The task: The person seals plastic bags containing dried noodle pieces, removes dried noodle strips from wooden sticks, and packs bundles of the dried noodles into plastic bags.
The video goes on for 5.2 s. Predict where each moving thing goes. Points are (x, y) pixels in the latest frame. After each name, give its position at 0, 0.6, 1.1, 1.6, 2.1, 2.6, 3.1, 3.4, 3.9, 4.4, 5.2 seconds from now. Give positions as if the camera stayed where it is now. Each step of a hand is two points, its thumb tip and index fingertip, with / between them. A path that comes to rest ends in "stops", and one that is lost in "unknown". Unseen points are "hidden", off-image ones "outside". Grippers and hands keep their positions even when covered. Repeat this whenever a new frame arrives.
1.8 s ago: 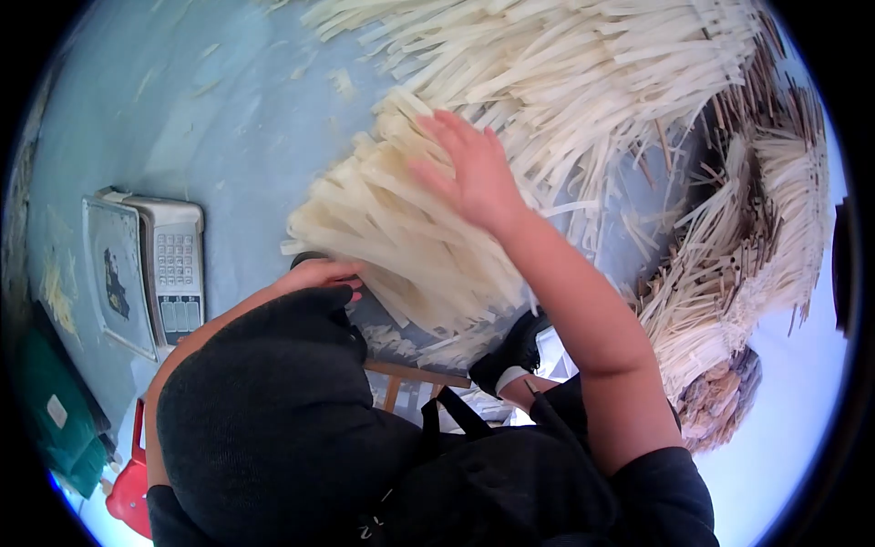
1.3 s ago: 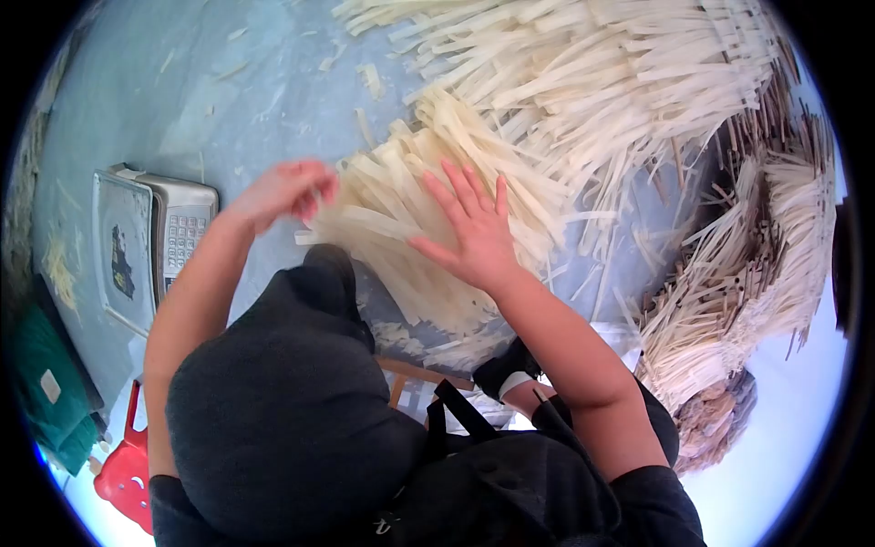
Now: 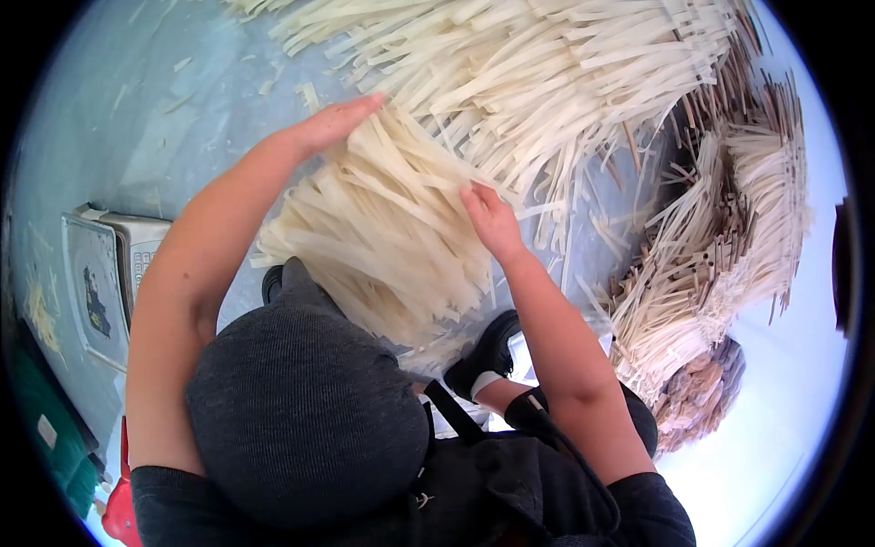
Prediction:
bundle of dried noodle strips: (383, 226) (377, 223) (416, 204) (425, 236) stops
clear plastic bag: hidden hidden hidden hidden hidden (561, 381) (549, 415) (563, 446) (568, 454) (623, 512) (434, 518)
left hand: (379, 97)/(381, 103) (245, 228)/(252, 242) (291, 217)/(294, 221) (257, 221)/(258, 208) (514, 446)/(498, 367) (525, 509)/(532, 480) (518, 483)/(520, 448) (526, 494)/(533, 458) (502, 501)/(504, 462) (590, 507)/(577, 470) outside/(403, 517)
right hand: (465, 196)/(474, 185) (362, 307)/(350, 297) (389, 311)/(378, 298) (526, 279)/(523, 266) (594, 350)/(598, 330) (527, 374)/(532, 361) (520, 424)/(523, 419) (566, 450)/(557, 453) (584, 469)/(578, 465) (580, 540)/(565, 538) (546, 469)/(549, 432)

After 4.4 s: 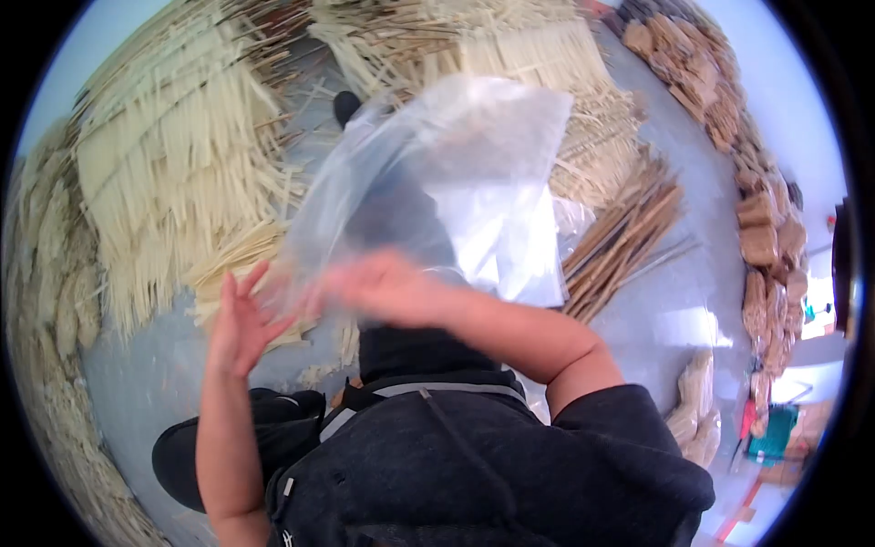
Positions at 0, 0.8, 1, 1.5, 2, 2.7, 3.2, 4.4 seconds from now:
clear plastic bag: (424, 185) (229, 384) (215, 405) (220, 381) (206, 341) (244, 351) (249, 353) (239, 357)
left hand: (230, 272)/(268, 265) (193, 411)/(198, 384) (186, 411)/(190, 388) (165, 389)/(169, 369) (218, 346)/(207, 328) (267, 327)/(266, 328) (277, 343)/(277, 331) (250, 325)/(255, 324)
right hand: (329, 290)/(320, 310) (238, 294)/(231, 280) (236, 306)/(240, 287) (250, 303)/(251, 308) (265, 295)/(267, 297) (265, 343)/(276, 343) (272, 326)/(279, 329) (253, 333)/(261, 336)

